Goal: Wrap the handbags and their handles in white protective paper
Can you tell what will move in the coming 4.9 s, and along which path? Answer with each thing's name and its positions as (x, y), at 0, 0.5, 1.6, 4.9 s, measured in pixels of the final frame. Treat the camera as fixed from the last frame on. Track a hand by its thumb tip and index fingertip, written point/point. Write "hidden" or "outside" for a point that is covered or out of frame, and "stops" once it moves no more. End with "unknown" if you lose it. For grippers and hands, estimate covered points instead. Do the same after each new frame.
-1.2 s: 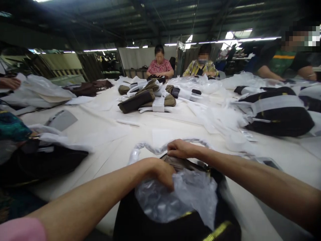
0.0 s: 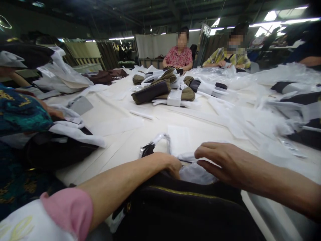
black handbag with gold logo: (181, 211) (184, 195) (186, 195) (192, 187)
clear plastic air-cushion stuffing: (196, 174) (173, 171) (188, 174) hidden
left hand: (181, 186)/(178, 179) (132, 185)/(127, 165) (192, 179)/(184, 179) (184, 170)/(176, 171)
right hand: (201, 172)/(200, 172) (185, 184)/(181, 173) (179, 177)/(177, 176) (184, 183)/(188, 185)

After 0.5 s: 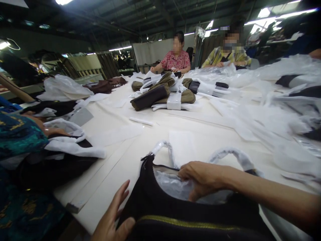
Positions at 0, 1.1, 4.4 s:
black handbag with gold logo: (193, 218) (196, 219) (202, 207)
clear plastic air-cushion stuffing: (178, 186) (196, 189) hidden
left hand: (132, 207)/(127, 181) (201, 201)/(191, 198) (191, 186)/(181, 186)
right hand: (193, 202)/(188, 187) (186, 193)/(184, 191) (192, 201)/(197, 203)

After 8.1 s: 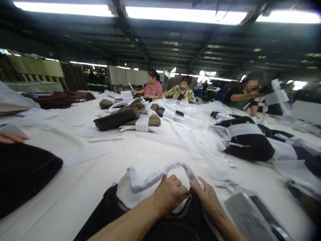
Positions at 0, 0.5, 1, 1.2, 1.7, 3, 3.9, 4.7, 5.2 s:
black handbag with gold logo: (158, 224) (169, 190) (170, 196) (163, 227) outside outside outside outside outside
left hand: (186, 198)/(184, 197) (183, 197)/(182, 193) (178, 201)/(175, 199) (160, 214)/(161, 213) (152, 219)/(154, 216) (153, 224)/(148, 232) (120, 212)/(126, 215) (124, 205)/(133, 190) outside

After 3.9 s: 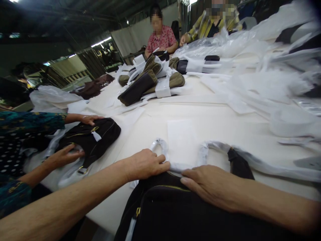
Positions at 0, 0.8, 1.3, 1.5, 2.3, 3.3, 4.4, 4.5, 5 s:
black handbag with gold logo: (196, 216) (224, 240) (211, 197) (203, 201) (201, 196) (197, 185) (193, 211) (190, 219) (197, 208)
left hand: (157, 167)/(163, 168) (157, 163)/(164, 151) (177, 227)/(188, 200) (181, 231)/(187, 206) (200, 204)/(198, 170) (228, 205)/(219, 172) (133, 189)/(151, 174) (133, 195)/(156, 182) (197, 192)/(191, 175)
right hand: (185, 182)/(191, 188) (176, 182)/(182, 186) (177, 153)/(181, 152) (229, 207)/(210, 166) outside/(202, 193) (216, 136)/(212, 124) (229, 205)/(219, 179) (230, 214)/(215, 180) (227, 186)/(226, 178)

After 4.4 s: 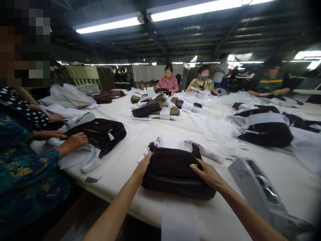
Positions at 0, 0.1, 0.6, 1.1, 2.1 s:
left hand: (151, 154)/(156, 155) (151, 156)/(159, 158) (180, 161)/(178, 158) (177, 161)/(176, 157) (167, 181)/(165, 180)
right hand: (192, 166)/(191, 160) (192, 166)/(188, 158) (193, 159)/(194, 161) (178, 150)/(176, 150) (188, 189)/(183, 171)

